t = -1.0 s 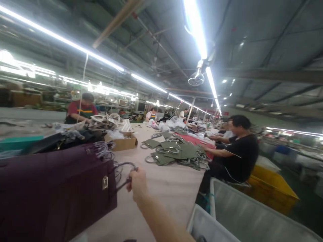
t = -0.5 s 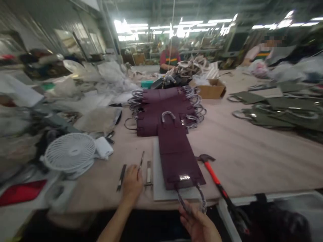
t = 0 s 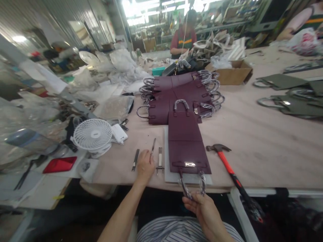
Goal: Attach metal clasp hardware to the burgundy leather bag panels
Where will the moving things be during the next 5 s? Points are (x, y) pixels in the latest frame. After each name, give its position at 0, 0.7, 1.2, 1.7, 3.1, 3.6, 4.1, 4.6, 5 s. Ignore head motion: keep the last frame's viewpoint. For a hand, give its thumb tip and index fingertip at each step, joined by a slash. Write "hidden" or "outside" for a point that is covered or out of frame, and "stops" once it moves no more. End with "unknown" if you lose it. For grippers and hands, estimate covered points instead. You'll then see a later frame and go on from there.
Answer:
silver two-pronged punch tool: (160, 159) (160, 159) (160, 156) (156, 161) (154, 170) (157, 163) (161, 166) (154, 162) (159, 168)
left hand: (151, 156)/(153, 153) (143, 156)/(147, 152) (162, 161)/(159, 160) (160, 162)/(157, 163) (163, 162)/(162, 162) (166, 161)/(163, 155) (167, 165)/(166, 167) (162, 160)/(158, 158) (164, 168)/(164, 165)
right hand: (190, 193)/(192, 193) (191, 195)/(193, 195) (200, 199)/(208, 214) (187, 174)/(182, 160) stops

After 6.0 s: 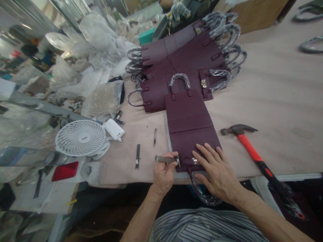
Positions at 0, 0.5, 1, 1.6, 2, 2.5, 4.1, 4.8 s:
silver two-pronged punch tool: (166, 159) (165, 158) (170, 162) (172, 159) (176, 160) (174, 159) (185, 159) hidden
left hand: (174, 161)/(174, 158) (174, 160)/(173, 157) (177, 163)/(178, 160) (180, 162)/(181, 161) (180, 163)/(183, 160) (179, 162)/(181, 160) (184, 164)/(188, 161) unknown
right hand: (198, 170)/(192, 153) (194, 172)/(193, 153) (194, 173)/(193, 153) (207, 171)/(198, 157) (208, 172)/(199, 158) (250, 153)/(252, 145) unknown

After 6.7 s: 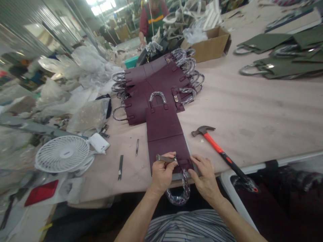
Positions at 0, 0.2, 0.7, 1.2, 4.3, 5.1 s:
silver two-pronged punch tool: (166, 159) (166, 159) (170, 155) (172, 155) (181, 151) (135, 147)
left hand: (175, 161)/(174, 158) (175, 161)/(174, 158) (179, 158)/(178, 154) (180, 158)/(181, 155) (172, 139)/(170, 135) (137, 155)/(136, 157)
right hand: (190, 168)/(189, 158) (192, 167)/(189, 156) (192, 167)/(189, 156) (191, 168)/(189, 156) (185, 157)/(182, 150) (186, 183)/(189, 189)

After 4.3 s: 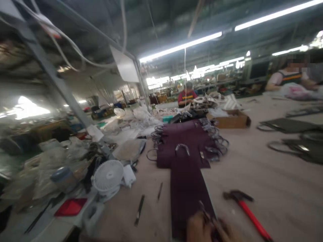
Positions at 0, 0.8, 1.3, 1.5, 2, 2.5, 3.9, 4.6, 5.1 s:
silver two-pronged punch tool: (205, 212) (156, 192) (160, 196) stops
left hand: (197, 193)/(195, 188) (158, 202)/(156, 205) (185, 229)/(183, 228) (188, 238)/(186, 237) (176, 237)/outside (174, 241)/outside outside/(184, 235) (167, 225)/(172, 217) (141, 207)/(137, 208)
right hand: (210, 225)/(207, 213) outside outside outside/(209, 233) (212, 238)/(204, 239) (213, 237)/(204, 237) outside/(199, 230) (202, 232)/(198, 209) (199, 231)/(196, 209)

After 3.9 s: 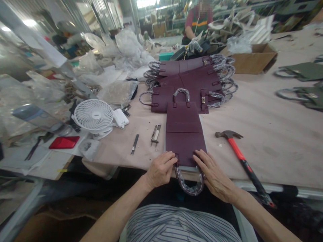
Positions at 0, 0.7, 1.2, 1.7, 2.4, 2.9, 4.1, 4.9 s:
flat dark metal chisel punch: (135, 144) (135, 144) (136, 140) (147, 142) (169, 144) (178, 148) (183, 149) (183, 150)
left hand: (171, 165)/(179, 160) (164, 154)/(169, 149) (139, 143)/(135, 143) unknown
right hand: (206, 175)/(194, 157) (194, 158)/(194, 143) (192, 157)/(192, 144) (192, 158)/(192, 145) (192, 159)/(192, 146) (192, 159)/(192, 146) (193, 162)/(193, 149) (237, 159)/(243, 161)

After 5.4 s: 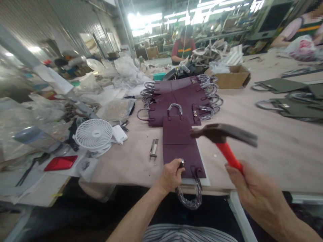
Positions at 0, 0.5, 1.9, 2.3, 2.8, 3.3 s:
claw hammer with red and black handle: (236, 167) hidden (226, 163) stops
flat dark metal chisel punch: (181, 163) (180, 168) (174, 166) (178, 164) stops

